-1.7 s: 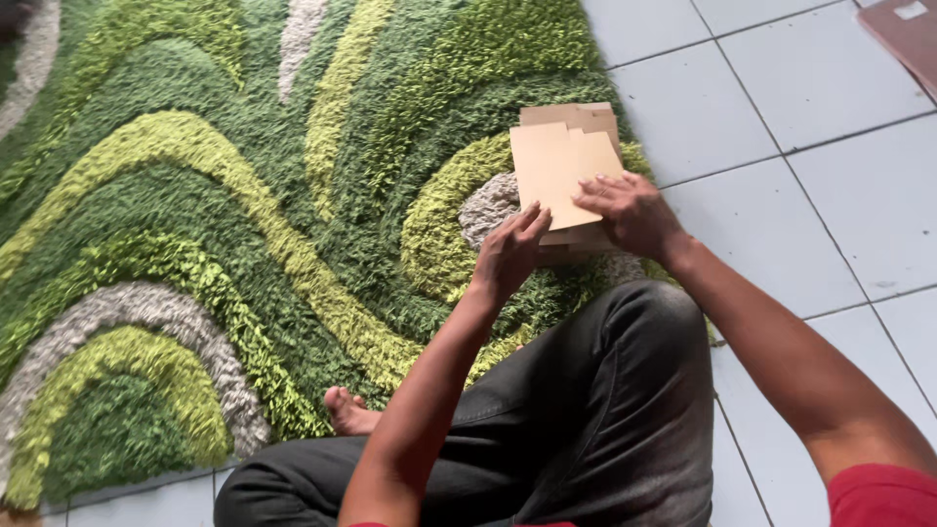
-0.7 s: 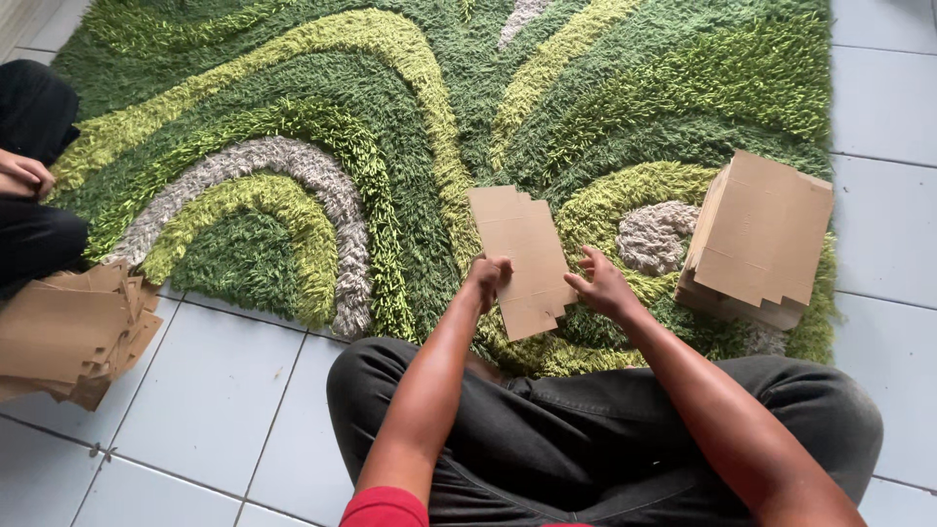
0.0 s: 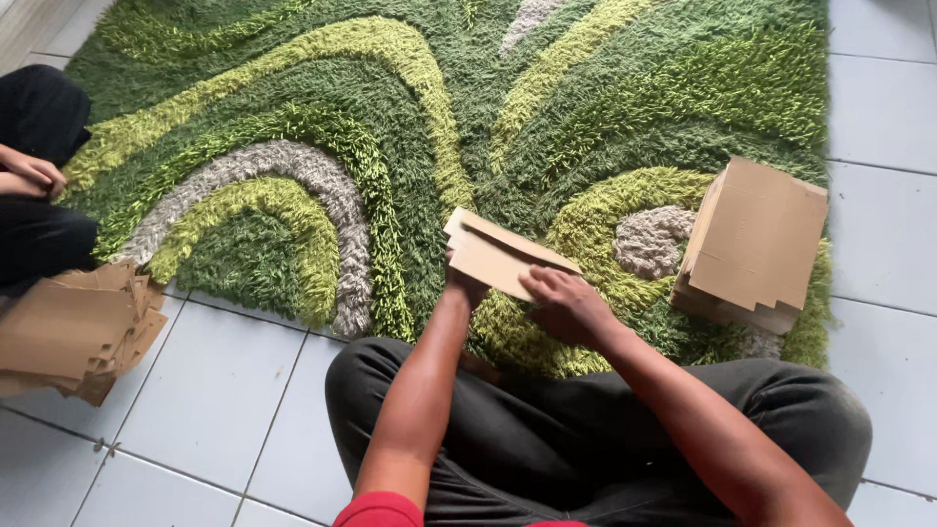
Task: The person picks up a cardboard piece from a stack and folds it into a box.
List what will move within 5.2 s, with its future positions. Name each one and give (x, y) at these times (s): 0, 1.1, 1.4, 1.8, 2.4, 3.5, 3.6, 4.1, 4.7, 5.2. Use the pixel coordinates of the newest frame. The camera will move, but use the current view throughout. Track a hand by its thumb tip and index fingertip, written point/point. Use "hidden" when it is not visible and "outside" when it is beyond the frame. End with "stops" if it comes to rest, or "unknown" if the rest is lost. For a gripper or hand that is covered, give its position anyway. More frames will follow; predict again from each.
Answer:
brown cardboard box blank: (505, 256) (546, 253) (537, 266) (532, 264) (524, 283) (549, 290) (549, 292) (524, 292) (533, 282) (531, 276)
left hand: (488, 232)/(492, 242) (552, 282)/(513, 243) (523, 276)/(513, 261) (454, 232)/(460, 220) (451, 242)/(406, 227) (535, 309)/(534, 305) (537, 305)/(535, 304) (438, 238)/(458, 259) (484, 267)/(487, 243) (569, 301)/(547, 271)
right hand: (529, 312)/(523, 280) (573, 267)/(576, 258) (572, 292)/(573, 272) (572, 302)/(603, 245) (554, 322)/(529, 287) (540, 299)/(536, 278) (545, 288)/(542, 274) (553, 288)/(560, 255) (557, 281)/(560, 227) (556, 247)/(556, 242)

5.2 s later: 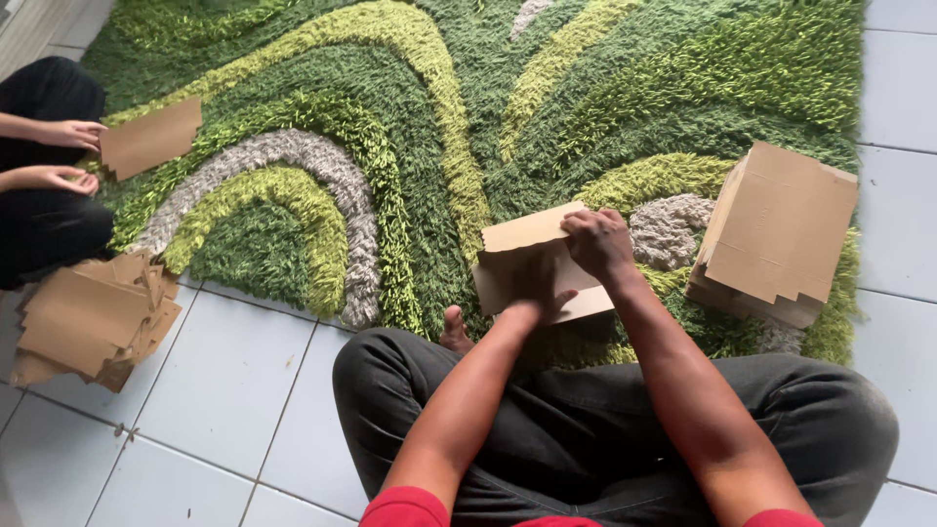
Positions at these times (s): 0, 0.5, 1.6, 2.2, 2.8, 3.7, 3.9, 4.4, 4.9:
brown cardboard box blank: (539, 266) (545, 275) (544, 288) (548, 287) (551, 293) (549, 296) (550, 295) stops
left hand: (578, 291)/(556, 261) (569, 286)/(547, 245) (502, 261)/(493, 271) (506, 265)/(480, 258) (503, 274)/(479, 258) (541, 275)/(535, 254) (556, 288)/(533, 254) stops
right hand: (565, 236)/(564, 231) (585, 266)/(577, 266) (563, 300)/(568, 275) (629, 232)/(677, 245) (586, 253)/(589, 234) (574, 268)/(574, 252) (575, 267)/(587, 249) (578, 254)/(620, 229) (632, 255)/(692, 260)

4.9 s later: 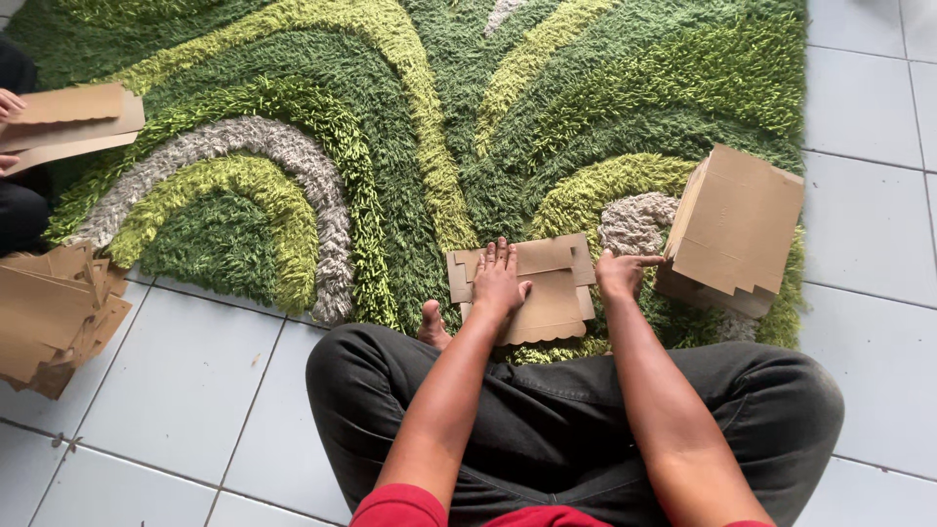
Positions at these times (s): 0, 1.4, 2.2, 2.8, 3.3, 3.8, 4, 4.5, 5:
brown cardboard box blank: (530, 288) (518, 284) (531, 300) (523, 299) (516, 277) stops
left hand: (532, 286)/(512, 248) (521, 281)/(478, 247) (503, 262)/(503, 255) (500, 251)/(501, 246) (514, 273)/(515, 240) (505, 268)/(510, 234) (510, 280)/(496, 235) (518, 272)/(487, 239) (519, 269)/(510, 237)
right hand: (602, 251)/(658, 256) (533, 276)/(548, 240) (513, 261)/(509, 256) (544, 252)/(542, 252) (545, 237)/(551, 238) (502, 257)/(518, 230) (517, 261)/(537, 238) (538, 270)/(560, 237) (521, 275)/(526, 235)

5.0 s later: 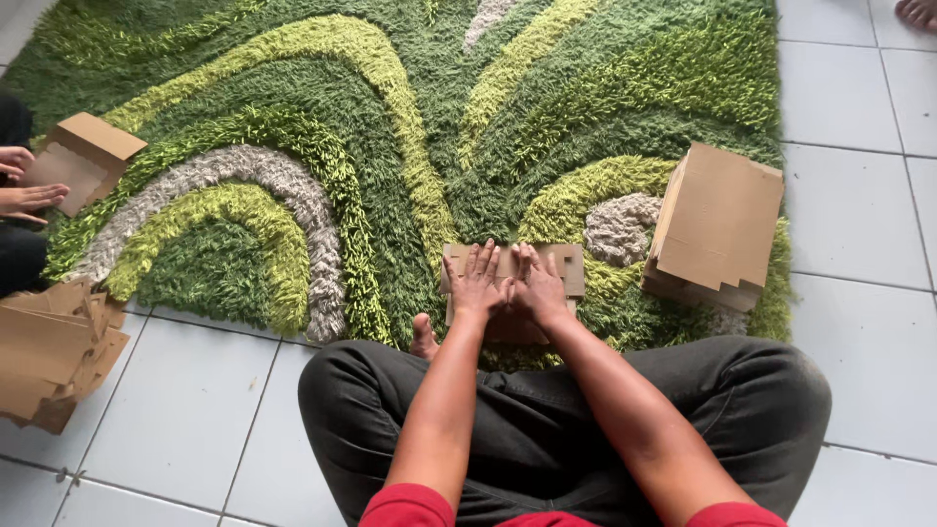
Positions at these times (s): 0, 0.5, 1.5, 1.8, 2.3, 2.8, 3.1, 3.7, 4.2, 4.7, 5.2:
brown cardboard box blank: (514, 290) (514, 296) (518, 296) (512, 293) (508, 295) (507, 273) (510, 262) (539, 244) (499, 254) (512, 238) (502, 268)
left hand: (510, 281)/(499, 249) (472, 271)/(456, 250) (495, 274)/(479, 246) (464, 268)/(445, 238) (464, 298)/(431, 278) (440, 276)/(413, 267) (445, 252)/(427, 271) (489, 280)/(458, 292) (421, 248)/(395, 225) (509, 294)/(477, 269) (480, 299)/(478, 282)
right hand: (512, 286)/(515, 246) (548, 285)/(567, 251) (531, 271)/(552, 250) (542, 273)/(569, 243) (550, 282)/(564, 274) (545, 240)/(566, 206) (552, 223)/(563, 232) (584, 237)/(608, 239) (577, 249)/(604, 238) (576, 218)/(572, 204) (525, 294)/(515, 283)

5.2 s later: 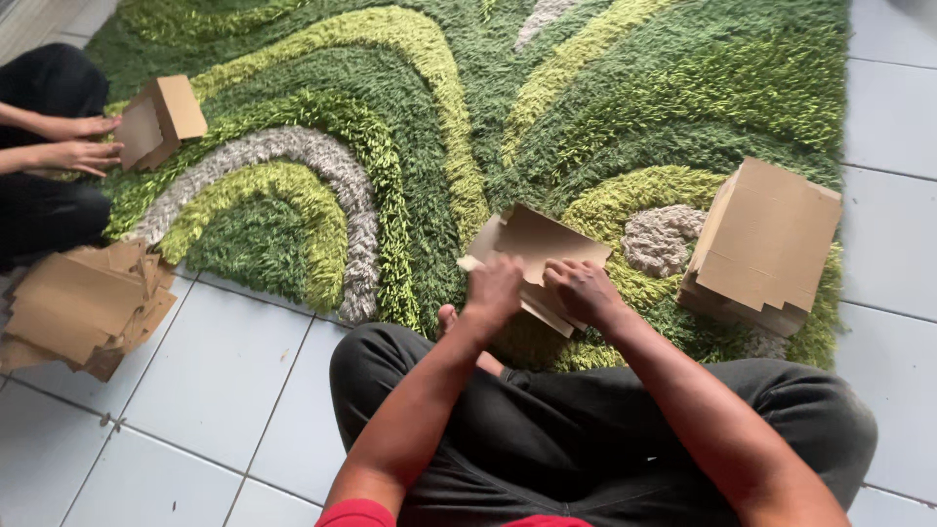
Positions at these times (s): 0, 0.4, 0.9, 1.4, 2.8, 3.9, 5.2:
brown cardboard box blank: (537, 263) (531, 292) (525, 301) (539, 293) (549, 268) stops
left hand: (513, 292)/(512, 275) (488, 297)/(498, 283) (493, 305)/(495, 298) (505, 273)/(499, 255) (513, 268)/(491, 223) (539, 312)/(513, 269) (536, 300)/(536, 272)
right hand: (558, 292)/(549, 280) (571, 351)/(551, 286) (579, 333)/(546, 300) (571, 301)/(569, 299) (587, 261)/(612, 238) (571, 301)/(585, 279) (549, 297)/(545, 272)

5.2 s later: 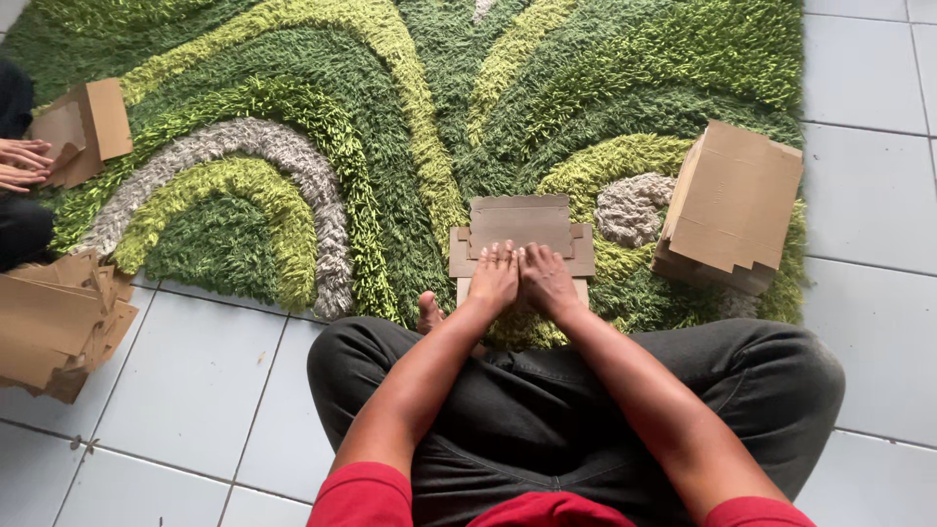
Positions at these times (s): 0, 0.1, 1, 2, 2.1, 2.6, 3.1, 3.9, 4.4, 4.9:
brown cardboard box blank: (521, 250) (522, 253) (524, 253) (522, 253) (523, 251) (524, 254) (526, 255) (533, 202) (478, 212) (480, 221)
left hand: (515, 280)/(514, 253) (512, 280)/(515, 253) (501, 283)/(495, 259) (500, 282)/(505, 255) (507, 293)/(504, 254) (504, 293)/(477, 257) (475, 265)/(446, 219) (466, 187)/(453, 172) (426, 218)/(413, 219) (534, 298)/(537, 246)
right hand: (529, 277)/(523, 252) (525, 273)/(522, 251) (504, 286)/(502, 268) (515, 280)/(510, 260) (520, 279)/(516, 257) (568, 283)/(571, 257) (591, 262)/(596, 255) (605, 210)/(638, 218) (541, 265)/(556, 244) (544, 256)/(535, 234)

